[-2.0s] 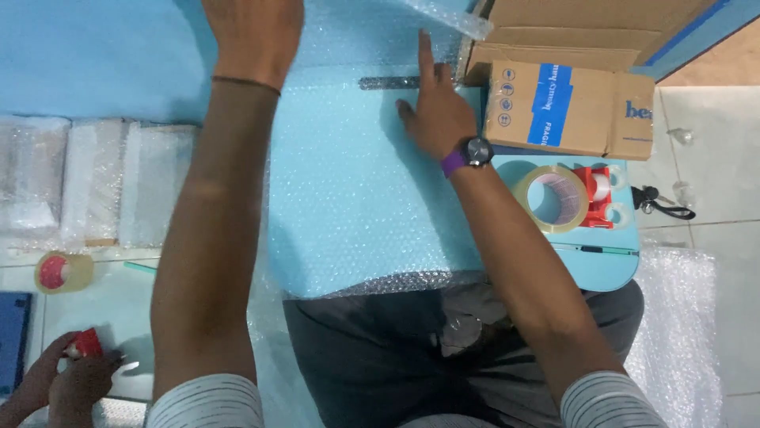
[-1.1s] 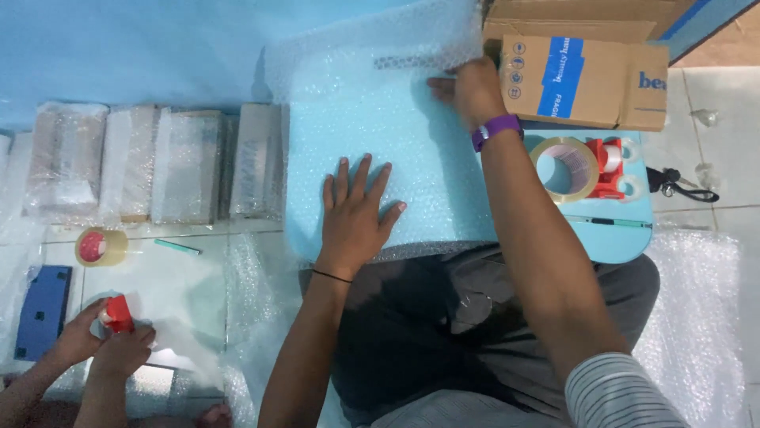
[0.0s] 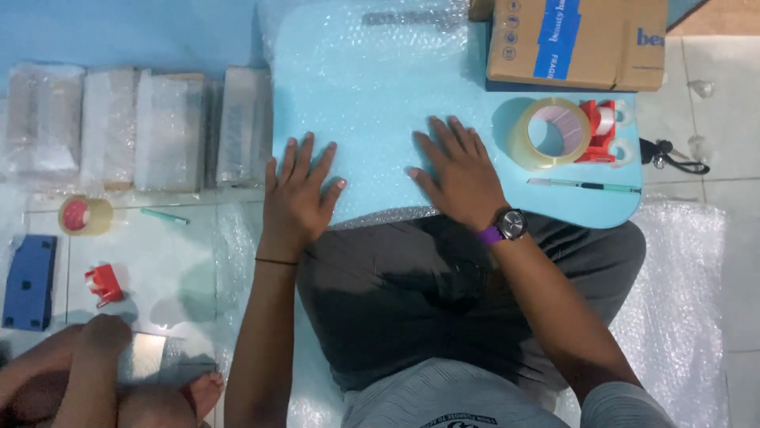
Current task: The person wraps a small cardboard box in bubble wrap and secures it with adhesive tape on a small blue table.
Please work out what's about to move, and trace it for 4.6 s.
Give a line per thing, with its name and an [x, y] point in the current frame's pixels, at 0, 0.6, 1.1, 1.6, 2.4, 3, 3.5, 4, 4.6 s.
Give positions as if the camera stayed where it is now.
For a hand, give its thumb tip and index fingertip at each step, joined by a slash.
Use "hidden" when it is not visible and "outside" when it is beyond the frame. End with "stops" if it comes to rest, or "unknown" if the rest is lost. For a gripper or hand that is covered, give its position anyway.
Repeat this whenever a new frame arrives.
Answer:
small cardboard box with blue tape: [577, 42] [577, 42] [577, 42] [577, 42] [434, 111] [374, 155] stops
left hand: [344, 182]/[335, 147] [341, 188]/[325, 147] [390, 203]/[373, 166] [480, 67]/[473, 50] [333, 133]/[334, 128] [299, 179]/[298, 174] [312, 179]/[294, 151] [358, 164]/[350, 131] [372, 214]/[382, 196]
right hand: [413, 172]/[416, 135] [412, 171]/[420, 132] [427, 192]/[434, 156] [706, 52]/[709, 45] [523, 124]/[537, 107] [440, 151]/[456, 138] [437, 157]/[443, 122] [421, 154]/[427, 121] [425, 212]/[419, 185]

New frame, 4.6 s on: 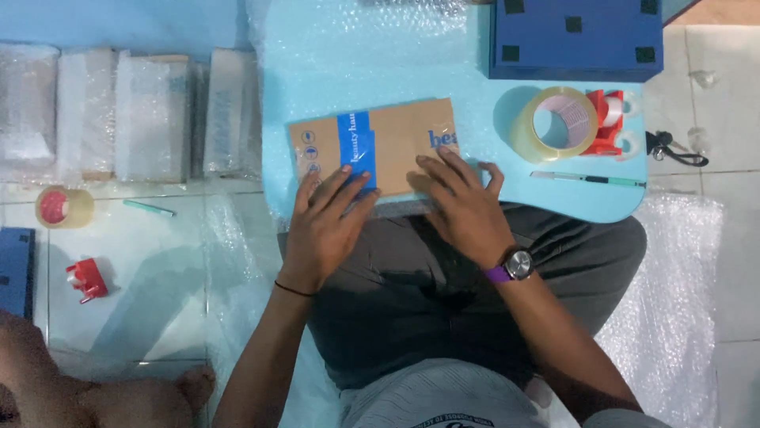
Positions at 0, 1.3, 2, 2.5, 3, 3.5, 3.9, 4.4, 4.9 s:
bubble wrap sheet: [374, 83] [374, 81] [373, 68] stops
left hand: [368, 211]/[378, 192] [377, 199]/[381, 180] [381, 201]/[381, 185] [373, 195]/[373, 170] [367, 194]/[359, 174] [582, 196]/[617, 124] [574, 170]/[627, 99] [594, 154]/[632, 98] [587, 161]/[623, 94]
right hand: [423, 208]/[417, 180] [431, 182]/[433, 179] [431, 184]/[426, 183] [440, 178]/[429, 173] [444, 178]/[433, 169] [645, 154]/[635, 156] [626, 149]/[611, 157] [633, 169]/[618, 180] [613, 176]/[601, 194]

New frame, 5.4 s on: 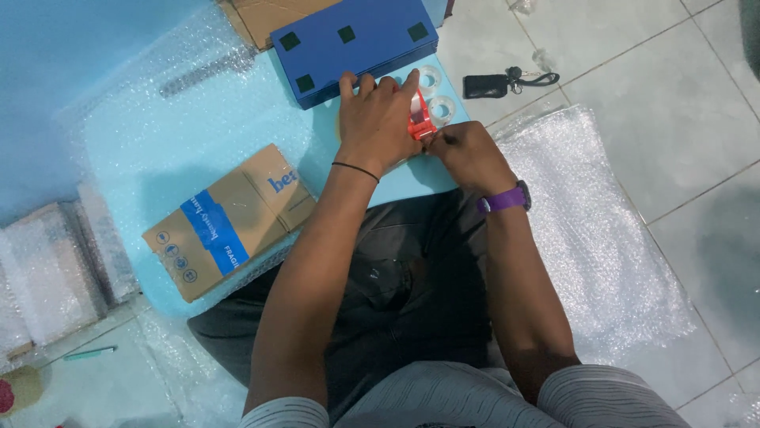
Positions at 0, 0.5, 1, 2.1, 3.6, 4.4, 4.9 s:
bubble wrap sheet: [192, 143] [192, 143] [192, 143] [192, 143] [198, 158] stops
strip of clear tape: [425, 140] [425, 148] [422, 154] [213, 249] [225, 244] stops
left hand: [422, 138]/[412, 73] [426, 146]/[409, 75] [400, 142]/[391, 108] [193, 274]/[210, 248] [219, 254]/[223, 250] stops
right hand: [432, 144]/[435, 158] [432, 150]/[433, 163] [428, 158]/[424, 172] [227, 250]/[230, 244] [243, 246]/[227, 241] [244, 238]/[237, 235] [243, 245]/[234, 233]

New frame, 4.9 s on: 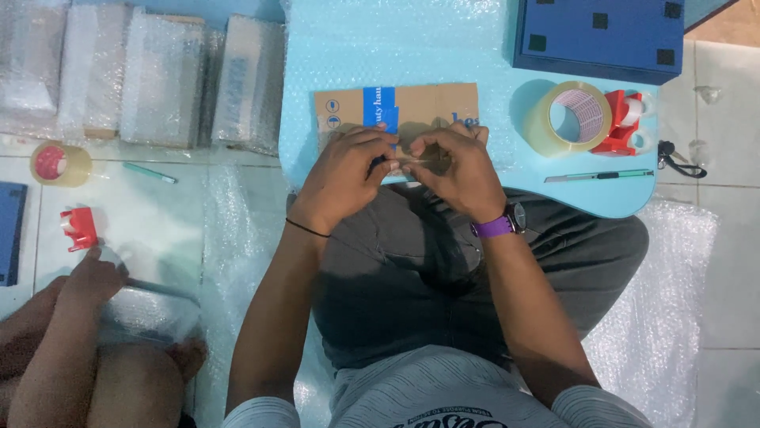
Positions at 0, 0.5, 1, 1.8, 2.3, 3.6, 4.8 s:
bubble wrap sheet: [398, 65] [398, 65] [398, 63] [404, 65] [404, 90] [391, 144] [399, 112]
small cardboard box with blue tape: [397, 131] [397, 131] [397, 131] [403, 135] [404, 168] [405, 226] [397, 188]
left hand: [390, 161]/[393, 163] [391, 161]/[395, 163] [391, 160]/[393, 163] [391, 164]/[394, 114] [383, 223]/[404, 199] [375, 32]/[374, 28] [375, 156]/[382, 138]
right hand: [409, 169]/[414, 154] [408, 171]/[416, 149] [417, 173]/[424, 167] [404, 184]/[402, 129] [434, 211]/[415, 189] [479, 242]/[455, 217] [436, 144]/[428, 142]

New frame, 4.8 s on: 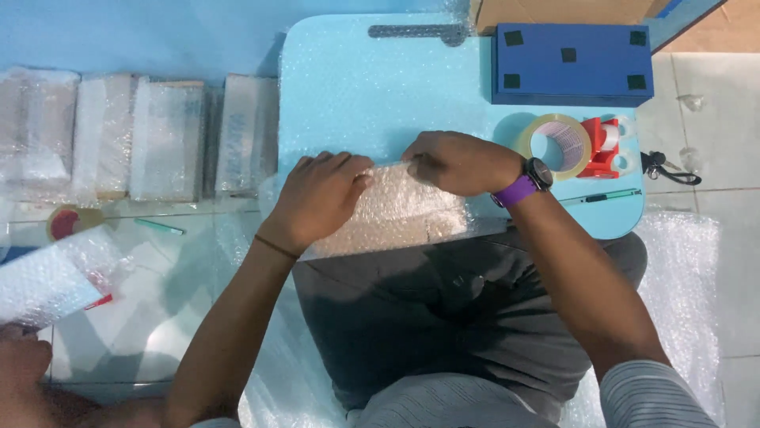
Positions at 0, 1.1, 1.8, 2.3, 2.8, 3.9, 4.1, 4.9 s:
bubble wrap sheet: [382, 143] [389, 127] [388, 126] [389, 123] [380, 126] [389, 124] [392, 128] [391, 134]
small cardboard box with blue tape: [386, 210] [386, 194] [388, 200] [388, 200] [387, 191] [392, 192] stops
left hand: [363, 183]/[368, 166] [373, 108]/[370, 70] [386, 84]/[378, 47] [385, 84]/[377, 48] [381, 86]/[372, 50] [382, 73]/[368, 35] [377, 70]/[358, 27] [320, 163]/[325, 168]
right hand: [416, 168]/[411, 166] [386, 160]/[388, 140] [367, 179]/[365, 158] [365, 178]/[365, 159] [363, 175]/[362, 155] [395, 217]/[366, 176] [398, 212]/[366, 177] [414, 227]/[374, 184]

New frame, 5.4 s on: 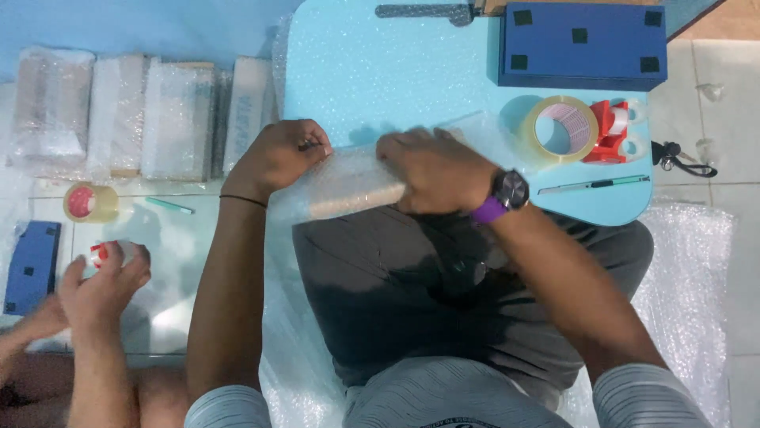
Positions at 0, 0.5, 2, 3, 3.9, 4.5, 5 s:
bubble wrap sheet: [380, 137] [355, 120] [383, 124] [396, 174] [394, 156] [382, 129] [377, 161]
small cardboard box with blue tape: [380, 184] [359, 135] [380, 146] [390, 202] [394, 157] [379, 131] [377, 161]
left hand: [326, 147]/[324, 148] [246, 129]/[277, 122] [347, 159]/[331, 119] [358, 250]/[375, 208] [347, 170]/[332, 158] [325, 113]/[313, 92] [388, 224]/[388, 157]
right hand: [405, 199]/[382, 153] [401, 145]/[388, 112] [403, 146]/[408, 102] [446, 241]/[427, 210] [449, 143]/[442, 127] [430, 89]/[427, 66] [419, 138]/[410, 114]

